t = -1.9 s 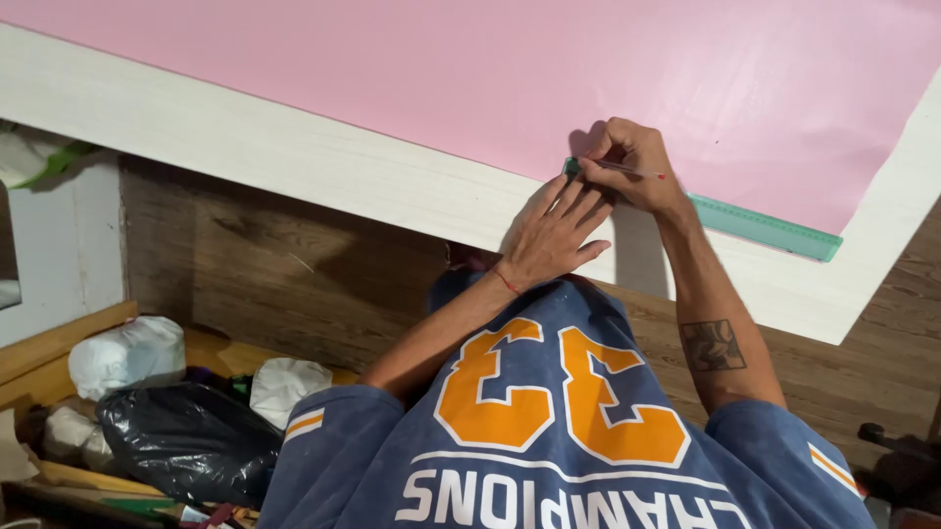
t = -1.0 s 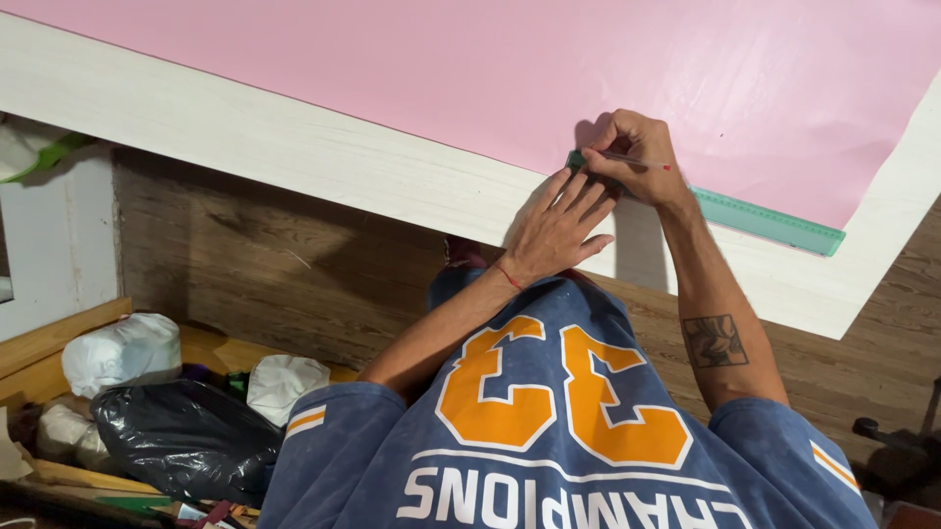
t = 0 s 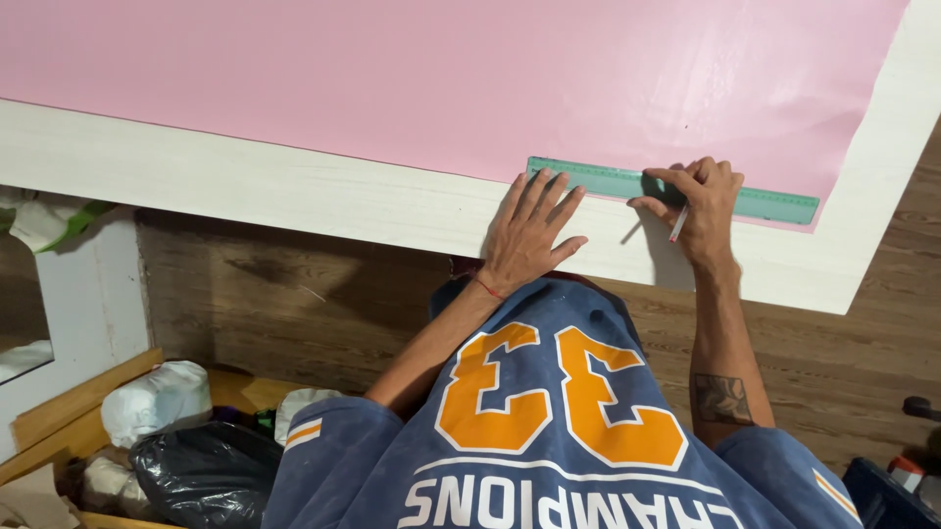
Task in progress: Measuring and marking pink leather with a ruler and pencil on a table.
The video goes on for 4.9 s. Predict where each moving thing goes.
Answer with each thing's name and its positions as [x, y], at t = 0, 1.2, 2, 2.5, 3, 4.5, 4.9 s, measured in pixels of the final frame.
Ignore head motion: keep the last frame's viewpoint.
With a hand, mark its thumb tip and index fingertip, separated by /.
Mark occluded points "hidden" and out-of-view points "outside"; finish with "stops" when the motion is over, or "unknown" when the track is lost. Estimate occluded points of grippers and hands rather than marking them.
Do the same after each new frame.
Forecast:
green plastic ruler: [672, 190] [676, 199] [669, 198] [669, 198] [669, 198] [662, 222] [654, 212]
white pencil with red end: [681, 220] [681, 228] [593, 158] [593, 164] [594, 164] [771, 263] [744, 259]
left hand: [587, 237]/[581, 188] [589, 239]/[581, 191] [589, 237]/[575, 199] [588, 235]/[577, 196] [587, 236]/[578, 196] [587, 251]/[587, 219] [575, 235]/[576, 208]
right hand: [631, 201]/[644, 171] [628, 207]/[649, 180] [542, 164]/[555, 152] [545, 165]/[562, 160] [549, 165]/[565, 159] [765, 259]/[788, 239] [750, 250]/[765, 238]

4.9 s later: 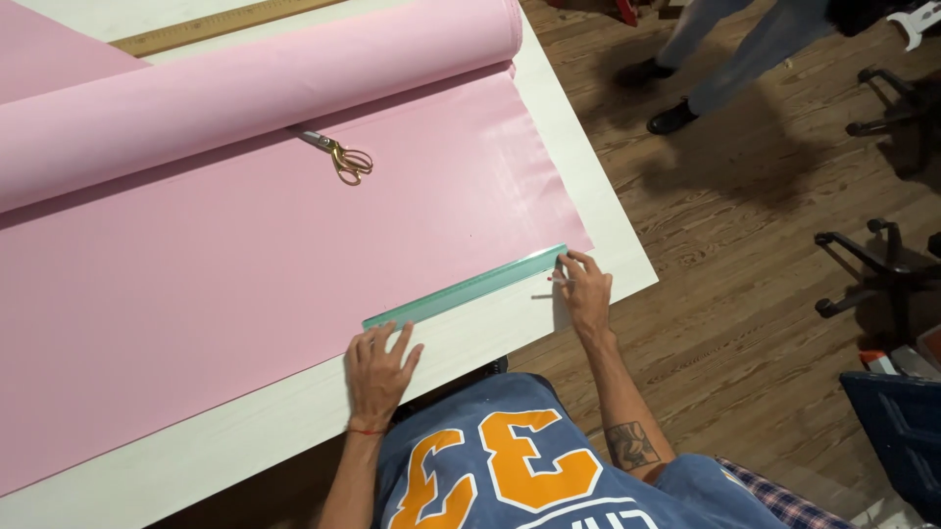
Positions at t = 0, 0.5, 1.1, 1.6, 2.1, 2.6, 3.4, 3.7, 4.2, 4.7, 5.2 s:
green plastic ruler: [466, 291] [374, 320] [334, 324] [332, 327] [334, 324] [349, 323] stops
white pencil with red end: [559, 276] [493, 317] [464, 329] [464, 332] [466, 330] [477, 330] [589, 331] [676, 332] [721, 234] [580, 288] [456, 336]
left hand: [421, 346]/[407, 326] [307, 356]/[295, 356] [274, 374]/[255, 363] [276, 387]/[245, 369] [275, 382]/[245, 362] [277, 382]/[229, 364] [251, 371]/[220, 371] [248, 370]/[221, 371] [248, 380]/[221, 381] [242, 393]/[217, 394] [309, 387]/[280, 363]
right hand: [556, 268]/[559, 254] [484, 304]/[482, 291] [464, 306]/[444, 296] [463, 310]/[443, 296] [464, 310]/[444, 296] [467, 323]/[463, 320] [688, 255]/[726, 212] [668, 296]/[705, 277] [721, 208]/[711, 216] [516, 301]/[481, 286] [448, 318]/[438, 299]

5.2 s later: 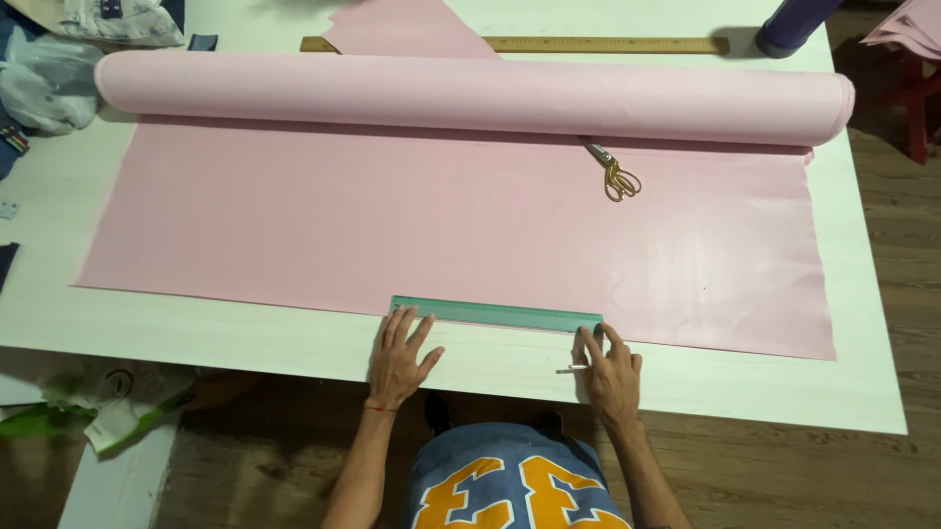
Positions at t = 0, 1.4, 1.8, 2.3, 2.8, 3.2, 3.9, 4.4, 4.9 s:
green plastic ruler: [497, 314] [498, 312] [498, 312] [498, 314] [501, 311] [502, 308] [498, 295] stops
white pencil with red end: [582, 367] hidden [703, 365] [589, 358] [592, 356] [592, 356] hidden hidden [609, 333]
left hand: [444, 347]/[431, 316] [392, 324]/[367, 293] [380, 328]/[359, 297] [457, 340]/[446, 309] [459, 342]/[446, 311] [460, 342]/[449, 310] [451, 329]/[440, 300] [455, 323]/[447, 293] [454, 326]/[446, 295]
right hand: [581, 348]/[580, 326] [664, 353]/[667, 330] [694, 354]/[670, 330] [582, 352]/[595, 324] stops

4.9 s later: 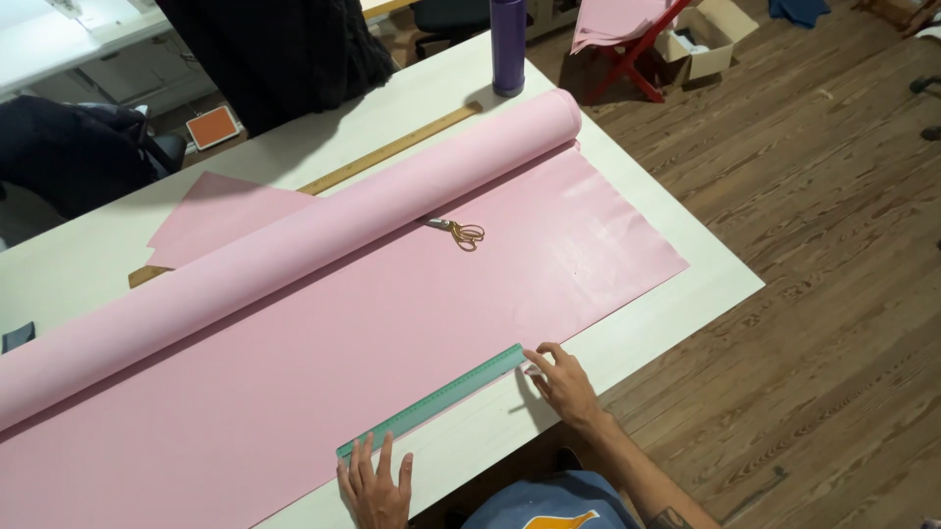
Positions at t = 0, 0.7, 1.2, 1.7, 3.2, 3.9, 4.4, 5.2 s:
white pencil with red end: [535, 372] [522, 385] [526, 391] [526, 393] [547, 396] [545, 398] [544, 398] [555, 362]
left hand: [412, 458]/[389, 436] [404, 454]/[380, 439] [400, 458]/[377, 443] [401, 460]/[379, 444] [430, 469]/[400, 448] stops
right hand: [529, 374]/[523, 351] [519, 378]/[506, 361] [521, 384]/[509, 363] [519, 383]/[509, 362] [539, 395]/[532, 367] [536, 396]/[529, 369] [535, 396]/[528, 369] [581, 352]/[568, 329]

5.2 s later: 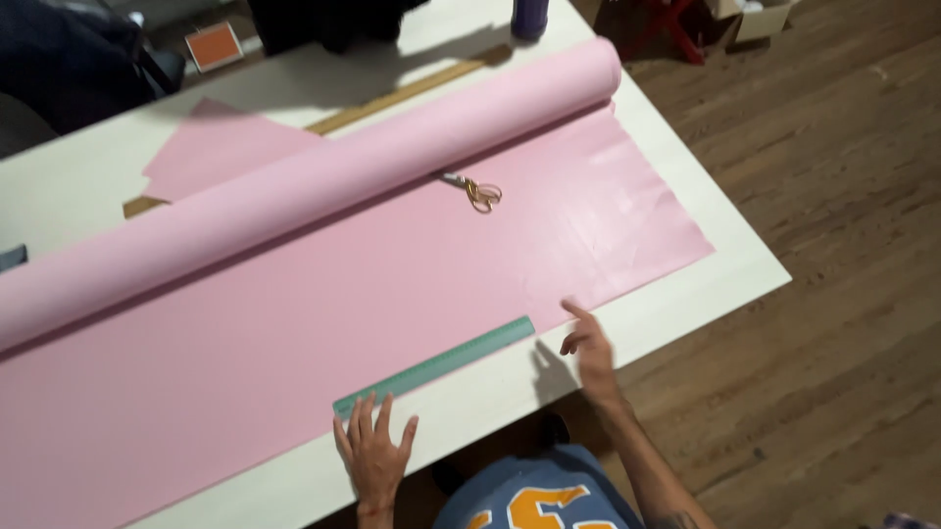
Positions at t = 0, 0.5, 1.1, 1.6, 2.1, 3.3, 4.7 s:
white pencil with red end: [550, 330] [561, 308] [561, 344] [601, 321] [420, 332] [422, 335] [564, 357]
left hand: [416, 421]/[386, 396] [417, 393]/[389, 376] [424, 404]/[394, 387] [443, 407]/[408, 380] [481, 386]/[452, 364] [471, 392]/[444, 368] [480, 392]/[454, 358]
right hand: [581, 324]/[570, 300] [552, 309]/[550, 291] [557, 330]/[548, 314] [582, 307]/[562, 309] [400, 354]/[406, 339] [397, 353]/[406, 343] [542, 365]/[508, 384]

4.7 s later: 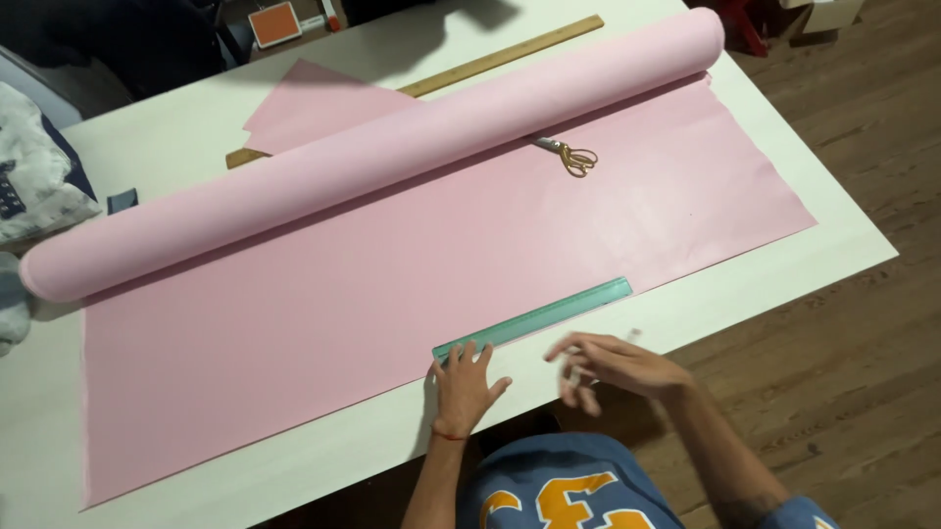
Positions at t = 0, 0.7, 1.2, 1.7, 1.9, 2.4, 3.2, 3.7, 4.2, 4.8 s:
green plastic ruler: [532, 320] [532, 320] [552, 315] [545, 320] [544, 306] [557, 306] [566, 306] stops
white pencil with red end: [615, 342] [626, 322] [631, 313] [619, 322] [626, 306] [638, 305] [646, 306] [646, 306] [663, 308] [508, 312]
right hand: [592, 349]/[554, 367] [908, 301]/[848, 298] [627, 308]/[623, 288] [604, 309]/[616, 289] [607, 295]/[620, 274] [619, 288]/[631, 270] [635, 291]/[642, 271] [636, 291]/[643, 270] [661, 280]/[651, 269] [480, 329]/[488, 318]

